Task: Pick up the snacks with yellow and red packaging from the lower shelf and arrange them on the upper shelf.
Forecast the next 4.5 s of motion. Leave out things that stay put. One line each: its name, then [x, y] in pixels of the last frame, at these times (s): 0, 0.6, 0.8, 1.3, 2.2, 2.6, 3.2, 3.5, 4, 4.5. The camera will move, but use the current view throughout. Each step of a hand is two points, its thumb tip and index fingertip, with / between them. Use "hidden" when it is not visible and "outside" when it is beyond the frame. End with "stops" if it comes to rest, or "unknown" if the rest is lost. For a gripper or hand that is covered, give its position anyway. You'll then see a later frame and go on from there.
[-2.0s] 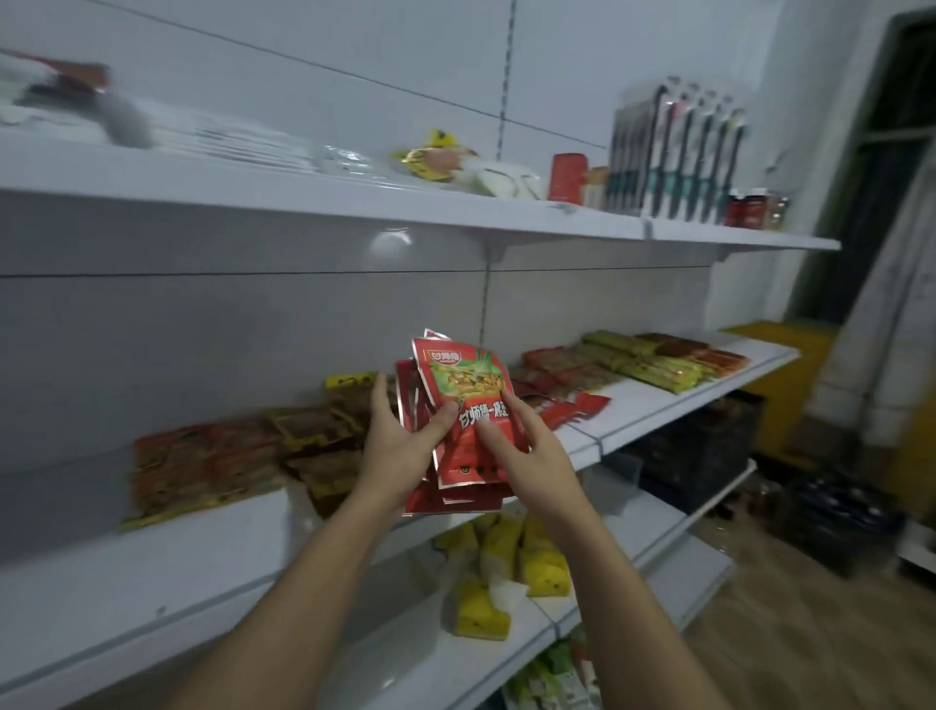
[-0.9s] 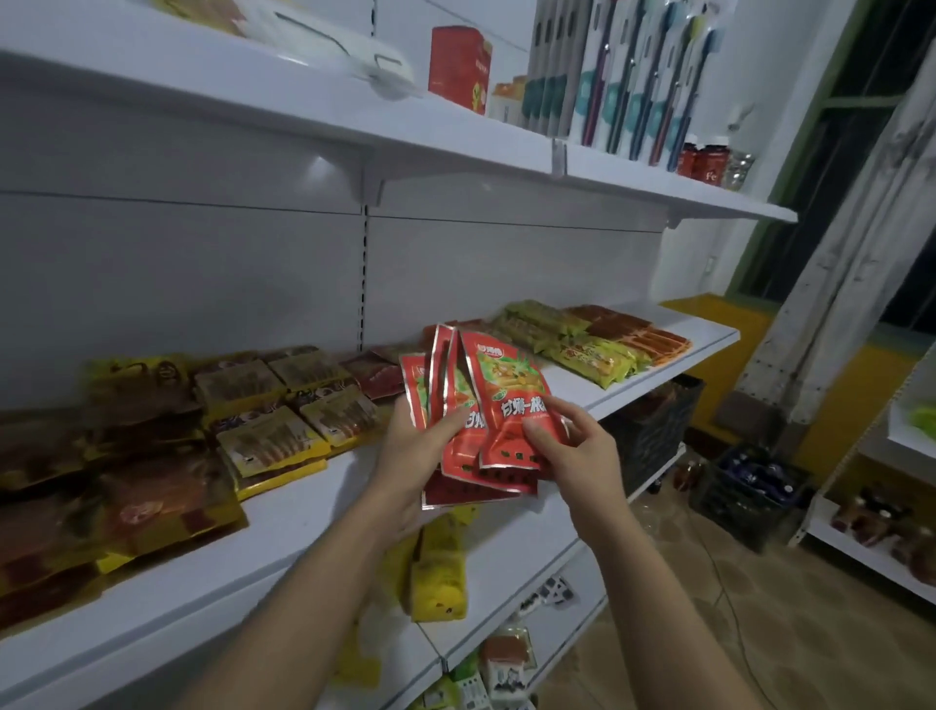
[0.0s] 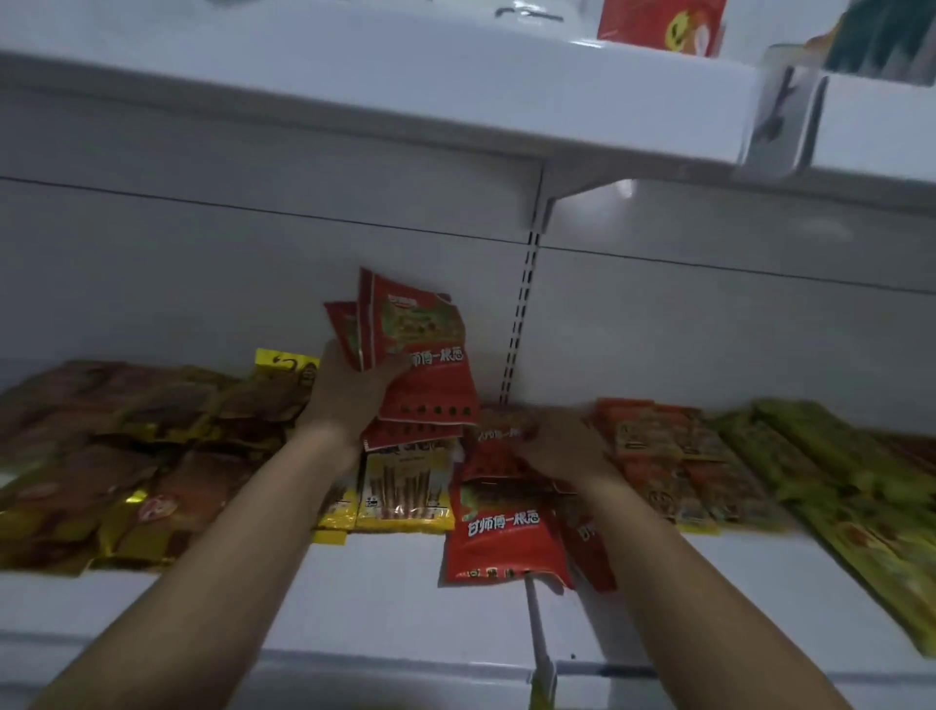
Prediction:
red snack packet: [500, 444] [491, 437] [503, 441] hidden hidden [491, 422] stops
red snack packet: [418, 348] [425, 369] [440, 383] [567, 372] [578, 413] [584, 435] [584, 435] [547, 422] [559, 416] [570, 420]
red snack packet: hidden hidden hidden [482, 377] [599, 436] [600, 508] [616, 517] [616, 514] stops
red snack packet: [358, 366] [341, 386] [352, 396] [421, 423] [467, 467] [490, 514] [485, 506] [477, 522] [461, 517] [466, 504]
left hand: [410, 350]/[388, 337] [430, 378]/[407, 361] [441, 388]/[418, 368] [482, 385]/[467, 375] [528, 464]/[518, 462] [564, 517]/[537, 481] [598, 517]/[572, 473] [599, 489]/[575, 447] [579, 488]/[559, 449] [608, 522]/[595, 473]
right hand: [504, 436]/[513, 433] [503, 436]/[521, 434] [517, 394]/[520, 397] [561, 392]/[581, 351] [631, 463]/[634, 428] [617, 507]/[613, 482] [617, 482]/[607, 454] [558, 437]/[563, 420] [566, 418]/[583, 401] [611, 482]/[594, 462]

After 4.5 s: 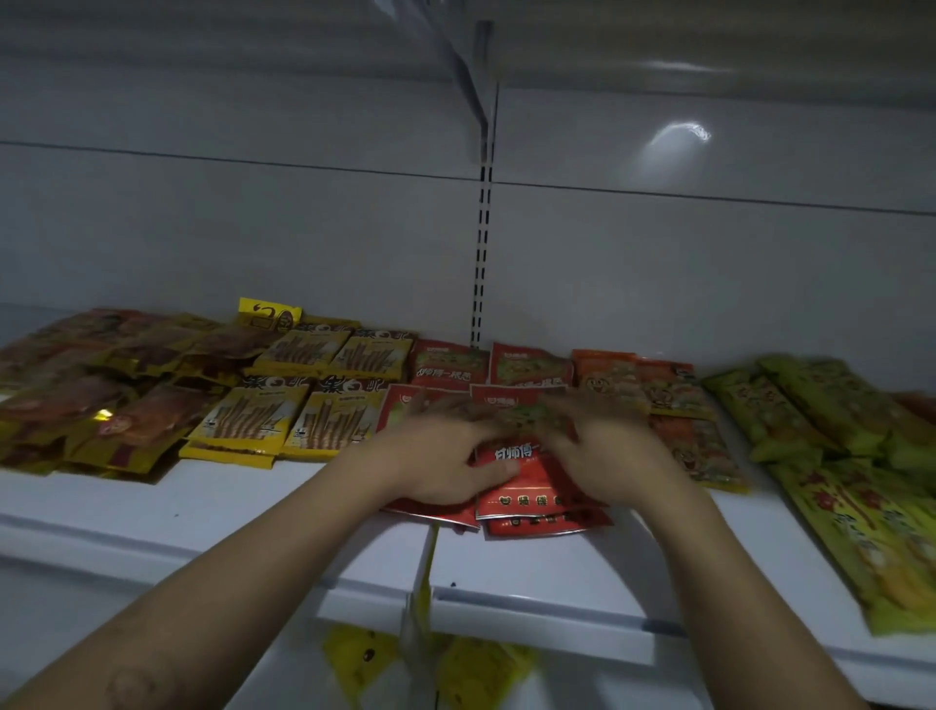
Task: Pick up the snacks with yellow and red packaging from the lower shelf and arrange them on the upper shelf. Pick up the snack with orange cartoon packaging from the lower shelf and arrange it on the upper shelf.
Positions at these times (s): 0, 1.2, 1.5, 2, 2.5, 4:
red snack packet: [429, 451] [449, 435] stops
orange cartoon snack packets: hidden [51, 349] [51, 349] [51, 349] [12, 365] [129, 335]
orange cartoon snack packets: hidden [121, 351] [121, 351] [95, 365] [113, 381] [187, 348]
left hand: [519, 465]/[526, 418] outside outside outside/[12, 346] outside [58, 315]/[82, 290]
right hand: [532, 427]/[528, 409] outside/[9, 375] outside outside/[41, 342] outside/[22, 351] [107, 339]/[122, 334]

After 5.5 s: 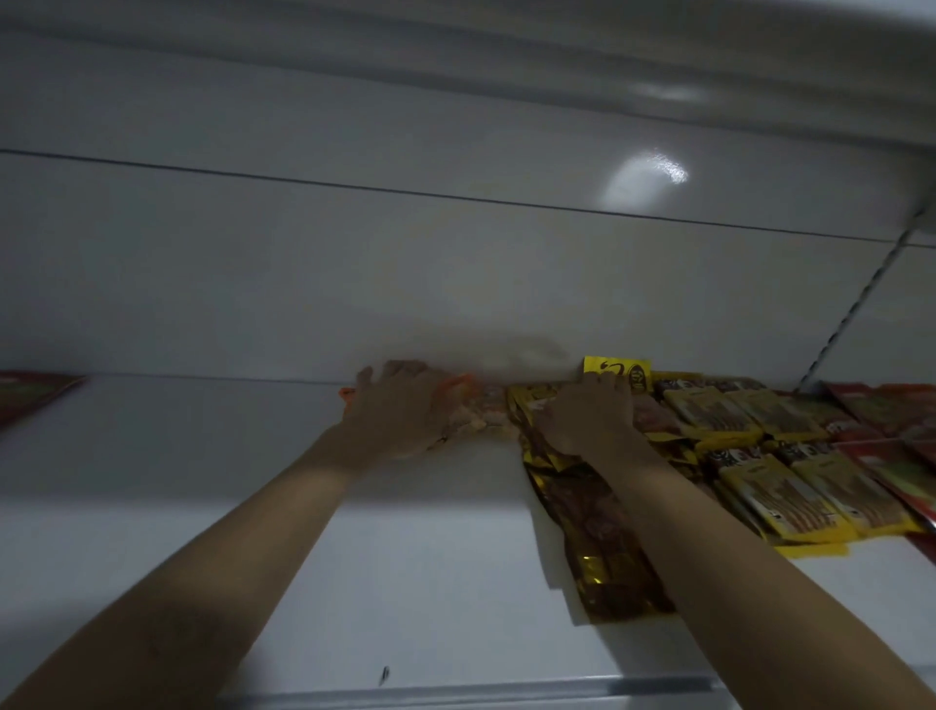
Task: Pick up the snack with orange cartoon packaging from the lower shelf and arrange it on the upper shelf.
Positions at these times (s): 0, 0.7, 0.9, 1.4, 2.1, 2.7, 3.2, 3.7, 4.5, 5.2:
orange cartoon snack packets: [417, 410] [367, 416] [350, 416] [355, 393] [440, 361] outside outside outside outside outside
orange cartoon snack packets: [471, 410] [418, 409] [418, 412] [427, 400] [541, 358] outside outside outside outside outside
left hand: [453, 391]/[448, 363] [369, 421]/[345, 415] [359, 422]/[347, 414] [371, 407]/[346, 371] [479, 364]/[437, 328] outside outside outside outside outside
right hand: [545, 406]/[575, 387] [421, 404]/[444, 389] [405, 410]/[430, 414] [407, 407]/[418, 370] [535, 362]/[555, 347] outside outside outside outside outside

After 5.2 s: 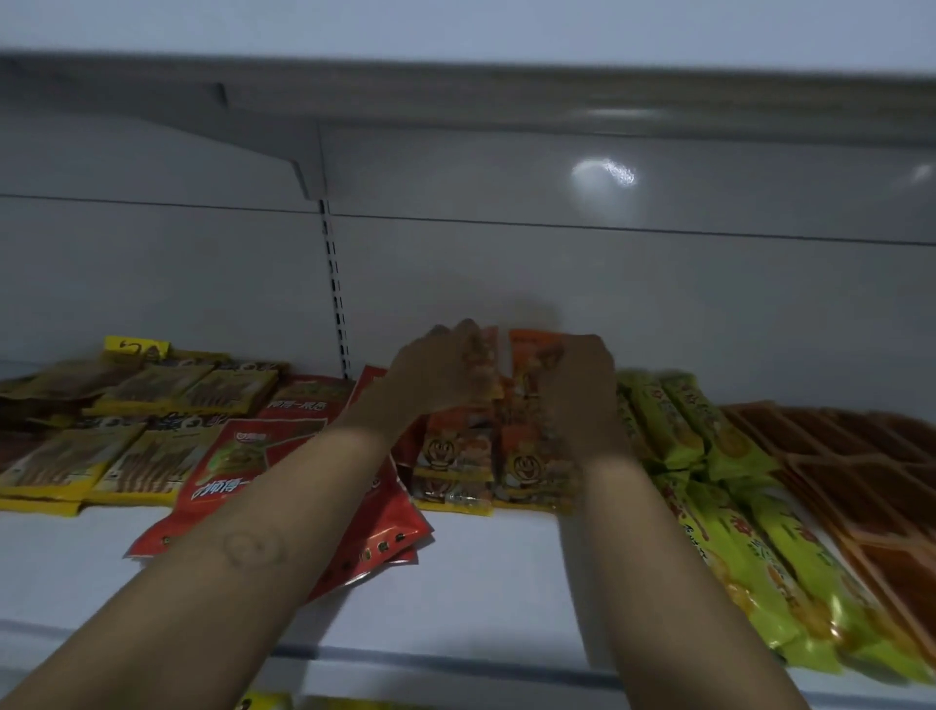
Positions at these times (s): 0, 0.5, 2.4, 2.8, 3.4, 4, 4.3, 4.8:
red snack packet: [373, 389] [373, 389] [394, 403] [384, 394] [384, 394] [384, 394] [384, 394] hidden
red snack packet: [366, 520] [366, 520] [366, 520] [351, 490] [374, 479] [375, 468] [389, 482] [389, 482]
red snack packet: [227, 480] [227, 480] [227, 480] [227, 480] [262, 478] [289, 471] [323, 457] [323, 457]
orange cartoon snack packets: [468, 373] [460, 403] [459, 410] [459, 410] [459, 410] [459, 410] [459, 410] hidden
orange cartoon snack packets: [535, 373] [532, 400] [525, 406] [526, 400] [526, 400] [526, 400] [526, 400] hidden
left hand: [487, 385]/[477, 354] [485, 402]/[484, 367] [412, 402]/[416, 365] [356, 548]/[365, 480] [250, 526]/[281, 471] [213, 518]/[234, 457] outside/[12, 503] outside
right hand: [547, 366]/[537, 370] [533, 390]/[532, 370] [498, 414]/[482, 374] [349, 524]/[359, 483] [294, 535]/[342, 495] [231, 505]/[284, 432] [24, 539]/[87, 426] outside

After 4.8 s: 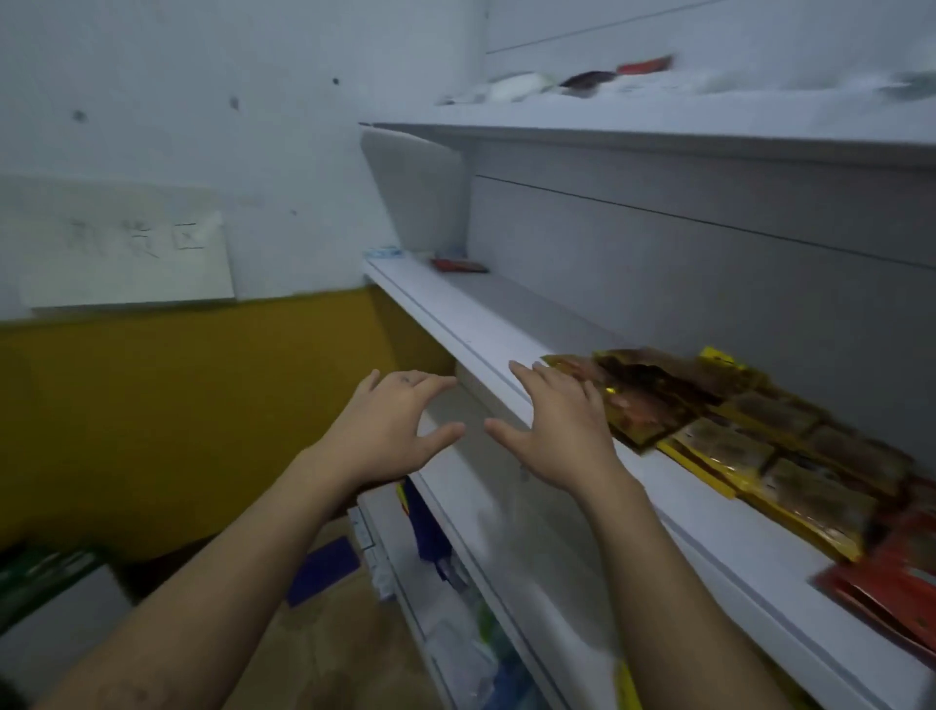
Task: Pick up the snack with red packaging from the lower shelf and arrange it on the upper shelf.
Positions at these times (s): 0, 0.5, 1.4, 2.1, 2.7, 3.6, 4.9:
red snack packet: [459, 265] [459, 265] [459, 265] [457, 270] [453, 276] [541, 285] outside
left hand: [467, 422]/[459, 371] [340, 339]/[344, 309] [410, 268]/[411, 256] [437, 254]/[442, 255] [434, 260]/[442, 261] [508, 272]/[509, 258] [919, 593]/outside
right hand: [483, 412]/[511, 352] [350, 328]/[377, 293] [417, 270]/[433, 260] [449, 266]/[464, 265] [443, 265]/[456, 260] [526, 285]/[546, 273] outside

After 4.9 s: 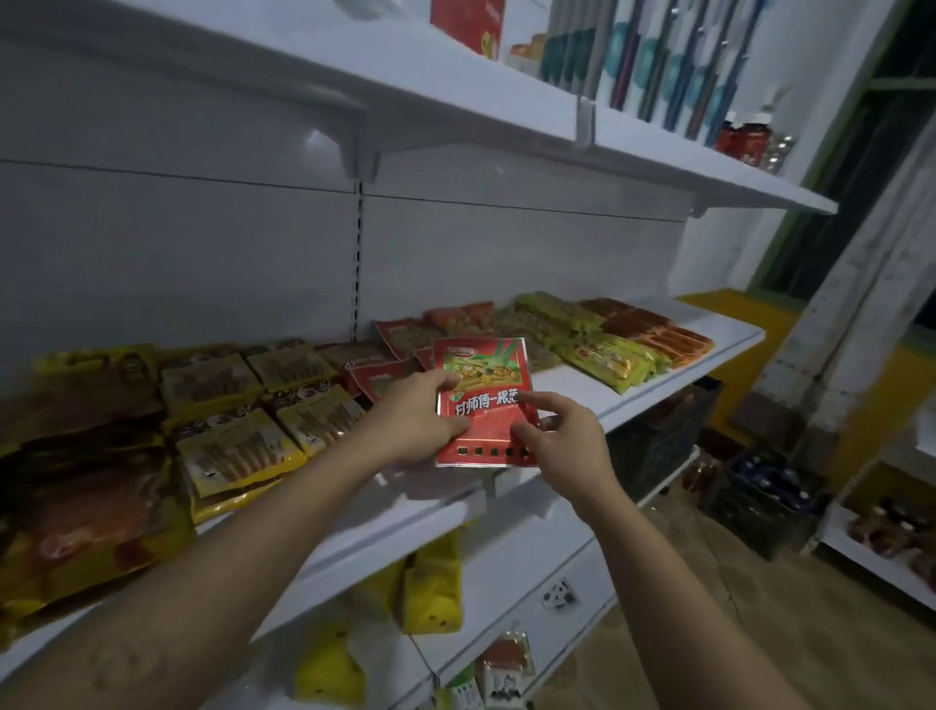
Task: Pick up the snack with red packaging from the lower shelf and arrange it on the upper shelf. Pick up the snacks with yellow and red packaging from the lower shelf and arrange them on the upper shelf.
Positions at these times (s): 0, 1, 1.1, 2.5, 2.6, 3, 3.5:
red snack packet: [484, 401] [386, 341] [389, 342] [365, 352] stops
left hand: [470, 412]/[456, 368] [427, 348]/[412, 338] [440, 338]/[415, 334] outside outside outside outside
right hand: [515, 415]/[517, 387] [399, 354]/[386, 354] [400, 362]/[385, 362] [39, 412]/[66, 399] [41, 439]/[63, 407] [35, 458]/[58, 392] [49, 435]/[74, 394]

